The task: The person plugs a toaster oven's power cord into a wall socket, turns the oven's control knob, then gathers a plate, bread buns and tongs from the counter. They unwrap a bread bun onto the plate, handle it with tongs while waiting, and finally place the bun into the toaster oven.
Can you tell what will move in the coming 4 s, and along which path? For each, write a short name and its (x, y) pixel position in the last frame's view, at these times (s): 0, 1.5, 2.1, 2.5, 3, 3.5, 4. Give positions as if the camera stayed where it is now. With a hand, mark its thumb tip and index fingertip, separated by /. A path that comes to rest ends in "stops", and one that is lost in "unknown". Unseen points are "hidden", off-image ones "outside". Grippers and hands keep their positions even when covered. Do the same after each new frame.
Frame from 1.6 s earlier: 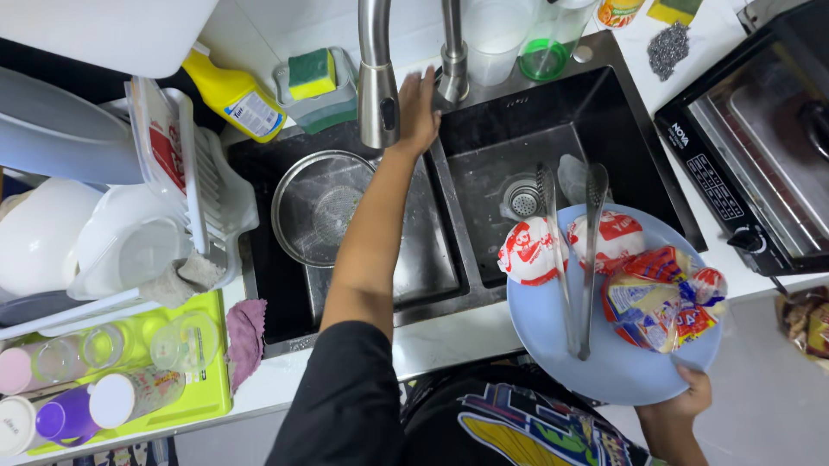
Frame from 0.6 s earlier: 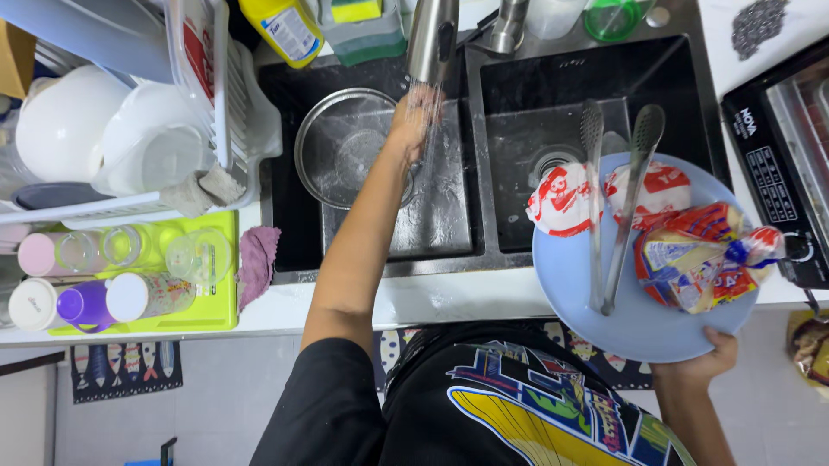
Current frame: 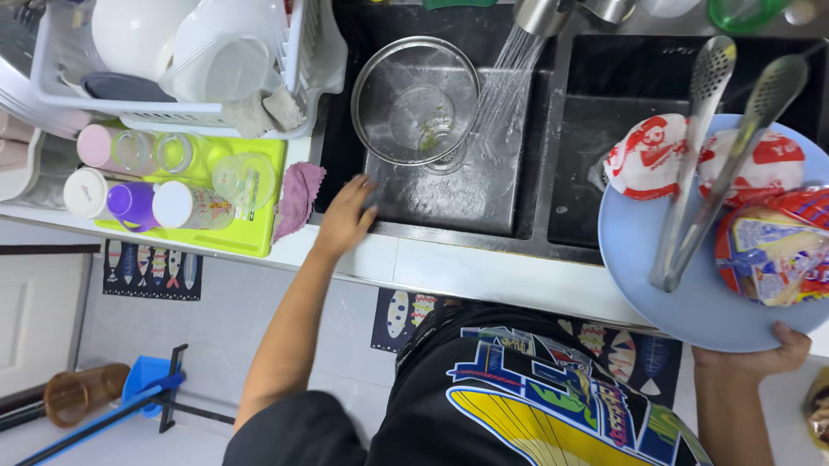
light blue plate: (719, 236) (672, 280) (665, 289) (649, 288) (609, 292) (589, 286) (583, 288)
metal tongs: (712, 162) (662, 222) (656, 231) (641, 232) (589, 261) (573, 250) (563, 252)
colorful plastic bread bag: (777, 251) (730, 293) (718, 302) (700, 301) (656, 293) (636, 289) (630, 294)
burger bun in red-and-white wrapper: (650, 157) (615, 199) (613, 207) (598, 209) (552, 230) (530, 235) (524, 231)
burger bun in red-and-white wrapper: (751, 166) (699, 217) (696, 228) (678, 227) (623, 233) (599, 229) (597, 231)
left hand: (380, 212)/(379, 185) (470, 100)/(468, 120) (477, 45)/(482, 48) (532, 18)/outside (490, 109)/(493, 91) (418, 160)/(423, 154) (432, 191)/(443, 183)
right hand: (772, 322)/(785, 261) (717, 356)/(728, 318) (706, 365)/(718, 331) (692, 364)/(701, 330) (665, 357)/(666, 328) (668, 349)/(645, 333) (638, 374)/(657, 368)

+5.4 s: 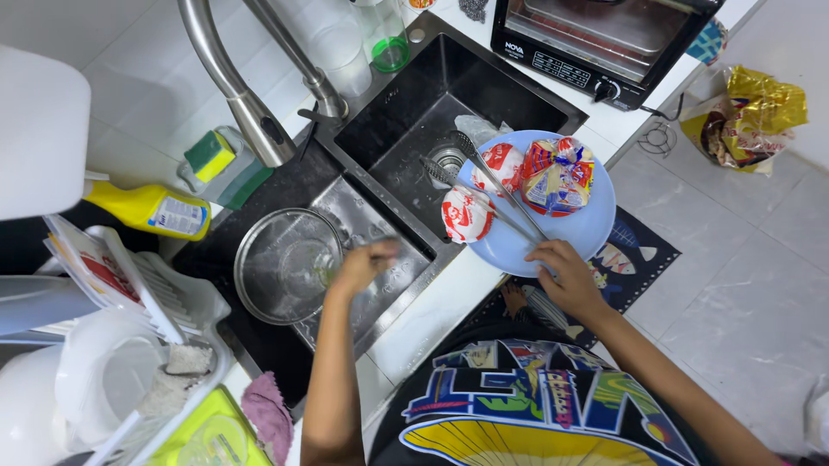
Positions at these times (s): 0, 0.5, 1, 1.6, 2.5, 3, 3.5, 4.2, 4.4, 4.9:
metal tongs: (492, 197) (492, 197) (492, 197) (492, 197) (498, 181) (558, 151) (567, 218) stops
colorful plastic bread bag: (557, 176) (557, 176) (557, 176) (557, 176) (557, 176) (557, 176) (557, 176) (580, 129) (587, 126) (592, 47)
burger bun in red-and-white wrapper: (466, 214) (466, 214) (466, 214) (466, 214) (483, 199) (478, 200) (478, 200) (485, 195) (484, 195) (522, 174)
left hand: (397, 254)/(399, 237) (365, 251)/(378, 240) (459, 263)/(467, 279) (530, 233)/(515, 231) (482, 216)/(456, 210) (551, 218)/(529, 195) (517, 257)/(514, 232) (493, 207)/(452, 190) (491, 206)/(456, 189) (523, 181)/(501, 151)
right hand: (542, 271)/(533, 260) (551, 253)/(542, 244) (600, 203)/(588, 196) (601, 195)/(589, 192) (532, 229)/(545, 223) (568, 244)/(552, 235) (599, 251)/(580, 254) (572, 178)/(553, 156) (573, 182)/(557, 173) (549, 174)/(526, 152)

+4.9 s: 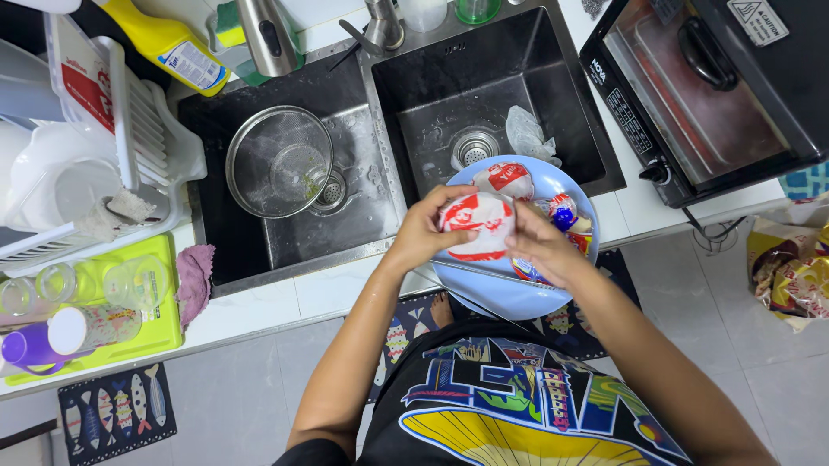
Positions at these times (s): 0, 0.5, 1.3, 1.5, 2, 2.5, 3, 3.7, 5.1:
burger bun in red-and-white wrapper: (478, 225) (483, 227) (479, 246) (482, 245) (480, 246) (453, 205) (471, 211) (464, 235) (479, 244)
left hand: (471, 236)/(470, 191) (438, 201)/(442, 208) (417, 219)/(417, 207) (468, 237)/(474, 224) (456, 237)/(458, 231) (439, 219)/(434, 206) (454, 231)/(437, 208) (421, 226)/(446, 216) (447, 224)/(452, 210)
right hand: (506, 237)/(503, 196) (511, 233)/(503, 199) (506, 249)/(497, 212) (502, 254)/(497, 216) (530, 217)/(525, 197) (519, 218)/(521, 198) (518, 214)/(511, 212) (534, 252)/(508, 204) (490, 243)/(502, 207)

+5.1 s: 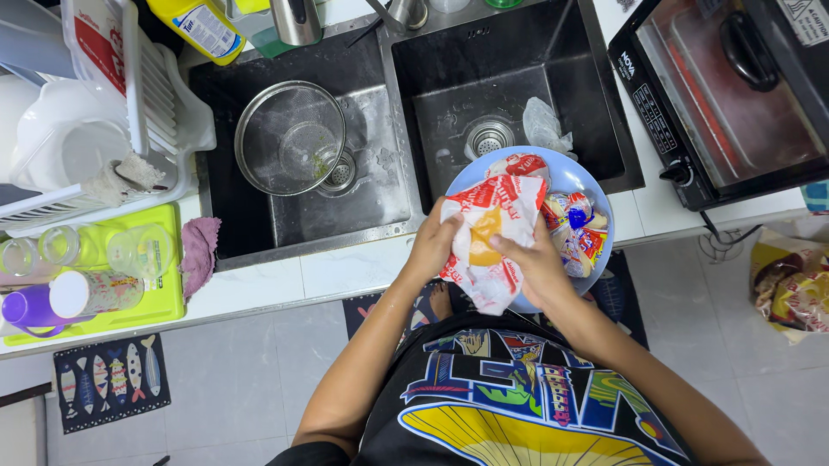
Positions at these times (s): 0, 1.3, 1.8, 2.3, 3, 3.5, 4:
light blue plate: (528, 229) (528, 229) (528, 229) (528, 229) (490, 230) (462, 246) (462, 246)
burger bun in red-and-white wrapper: (490, 237) (482, 241) (486, 229) (480, 239) (457, 249) (442, 260) (438, 263)
left hand: (458, 215)/(464, 201) (424, 208)/(430, 196) (435, 198)/(440, 189) (432, 190)/(435, 190) (407, 230)/(402, 221) (414, 271)/(407, 243) (383, 238)/(379, 238)
right hand: (501, 237)/(515, 201) (506, 241)/(512, 212) (508, 237)/(532, 198) (584, 259)/(604, 235) (562, 240)/(566, 219) (513, 248)/(512, 229) (487, 265)/(471, 233)

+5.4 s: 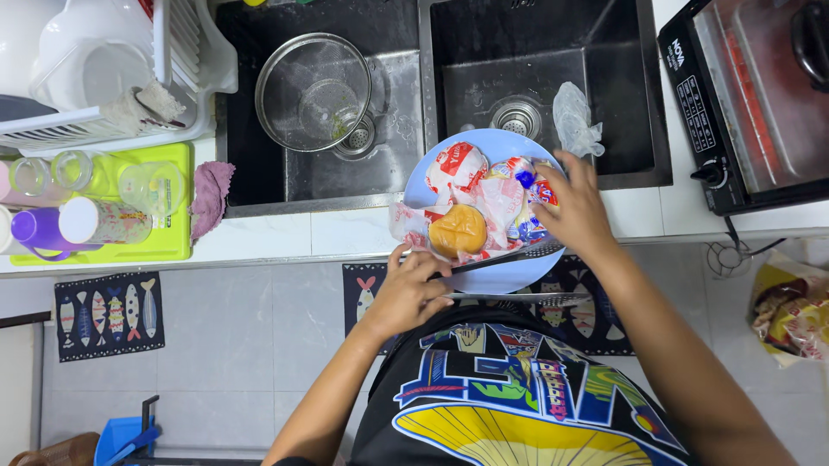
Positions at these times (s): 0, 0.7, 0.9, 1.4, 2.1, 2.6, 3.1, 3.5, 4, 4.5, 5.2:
metal tongs: (505, 277) (450, 209) (418, 172) (288, 224) (421, 191) (545, 186) (510, 185) (505, 177) (502, 175) (486, 178) (477, 176)
colorful plastic bread bag: (532, 197) (602, 185) (582, 180) (337, 224) (372, 226) stops
left hand: (446, 308)/(443, 297) (404, 273)/(401, 262) (387, 257)/(385, 249) (310, 293)/(305, 287) (392, 267)/(389, 255) (484, 252)/(489, 235) (458, 256)/(460, 240) (451, 253)/(451, 237) (450, 252)/(450, 237) (451, 250)/(439, 238) (432, 223)/(428, 211)
right hand: (537, 208)/(543, 175) (623, 176)/(646, 165) (607, 167)/(628, 154) (370, 199)/(381, 185) (512, 205)/(520, 165) (535, 242)/(534, 215) (542, 238)/(546, 210) (557, 227)/(558, 212) (556, 225)/(557, 212) (544, 239)/(546, 215) (548, 242)/(543, 224)

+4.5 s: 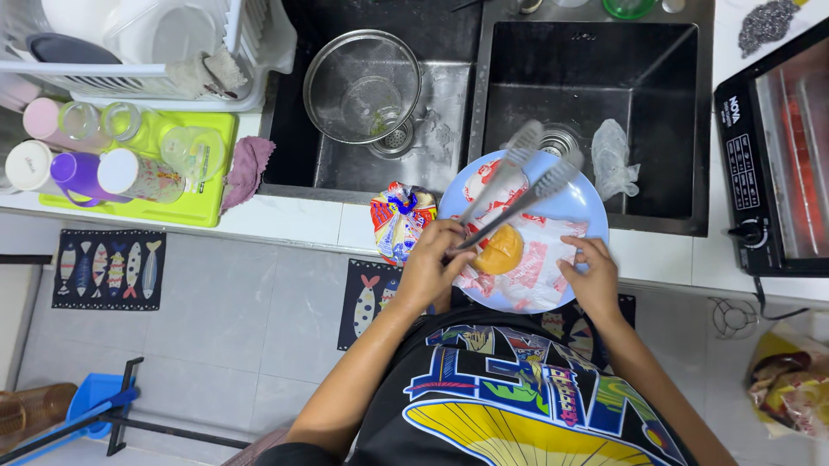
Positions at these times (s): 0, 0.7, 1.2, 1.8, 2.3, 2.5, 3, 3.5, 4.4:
metal tongs: (512, 197) (506, 192) (488, 163) (477, 162) (474, 154) (494, 205) (475, 262) (470, 245) (479, 199)
left hand: (471, 257)/(462, 244) (455, 229)/(453, 217) (444, 215)/(441, 201) (431, 216)/(427, 199) (428, 216)/(425, 201) (452, 253)/(447, 232) (436, 293)/(440, 275) (431, 279)/(432, 263) (455, 257)/(447, 236)
right hand: (558, 264)/(564, 241) (562, 269)/(559, 250) (575, 270)/(572, 247) (570, 266)/(564, 241) (556, 278)/(561, 250) (551, 282)/(551, 257) (552, 278)/(551, 258) (554, 276)/(552, 256) (551, 286)/(555, 262)

